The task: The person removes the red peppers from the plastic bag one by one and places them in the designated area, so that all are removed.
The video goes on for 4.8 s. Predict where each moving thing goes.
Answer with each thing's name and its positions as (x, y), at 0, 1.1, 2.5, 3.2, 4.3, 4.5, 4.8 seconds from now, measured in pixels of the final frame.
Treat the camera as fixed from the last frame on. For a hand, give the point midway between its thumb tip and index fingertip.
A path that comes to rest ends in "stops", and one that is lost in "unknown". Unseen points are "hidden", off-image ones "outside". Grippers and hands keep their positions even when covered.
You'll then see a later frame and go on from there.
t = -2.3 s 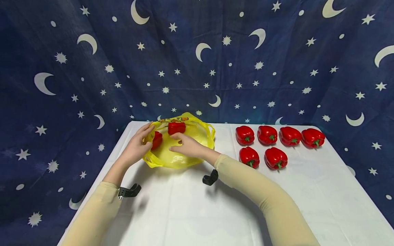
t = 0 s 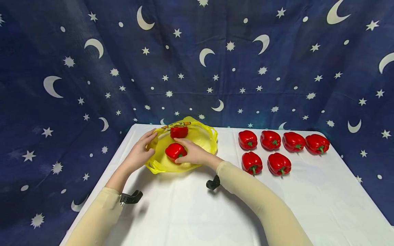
red bell pepper: (175, 152) (176, 153) (189, 146) (218, 140) (291, 143) (299, 148) (305, 156)
right hand: (175, 150) (177, 153) (189, 147) (221, 141) (295, 145) (304, 150) (311, 158)

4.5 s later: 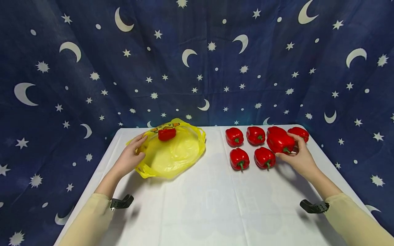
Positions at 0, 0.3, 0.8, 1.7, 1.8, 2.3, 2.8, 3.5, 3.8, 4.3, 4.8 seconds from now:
red bell pepper: (281, 141) (287, 149) (290, 156) stops
right hand: (286, 143) (292, 150) (294, 156) (294, 156) (294, 156) (304, 153) (263, 141) (178, 140) (173, 133) (166, 132) (165, 133)

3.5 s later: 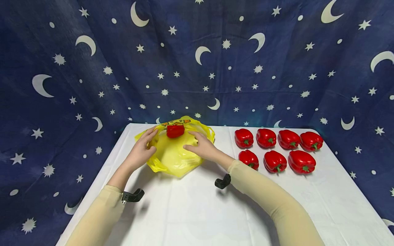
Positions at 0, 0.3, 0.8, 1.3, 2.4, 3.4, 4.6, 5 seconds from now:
red bell pepper: (175, 131) (175, 131) (173, 130) (173, 131) (183, 149) (182, 149) (183, 147) (195, 142)
right hand: (187, 139) (182, 131) (175, 130) (174, 130) (185, 146) (183, 147) (184, 149) (195, 143)

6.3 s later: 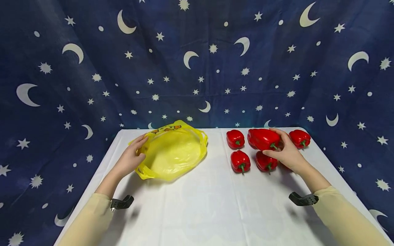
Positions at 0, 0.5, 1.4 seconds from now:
red bell pepper: (265, 139) (303, 142) (317, 156)
right hand: (270, 139) (305, 142) (323, 156)

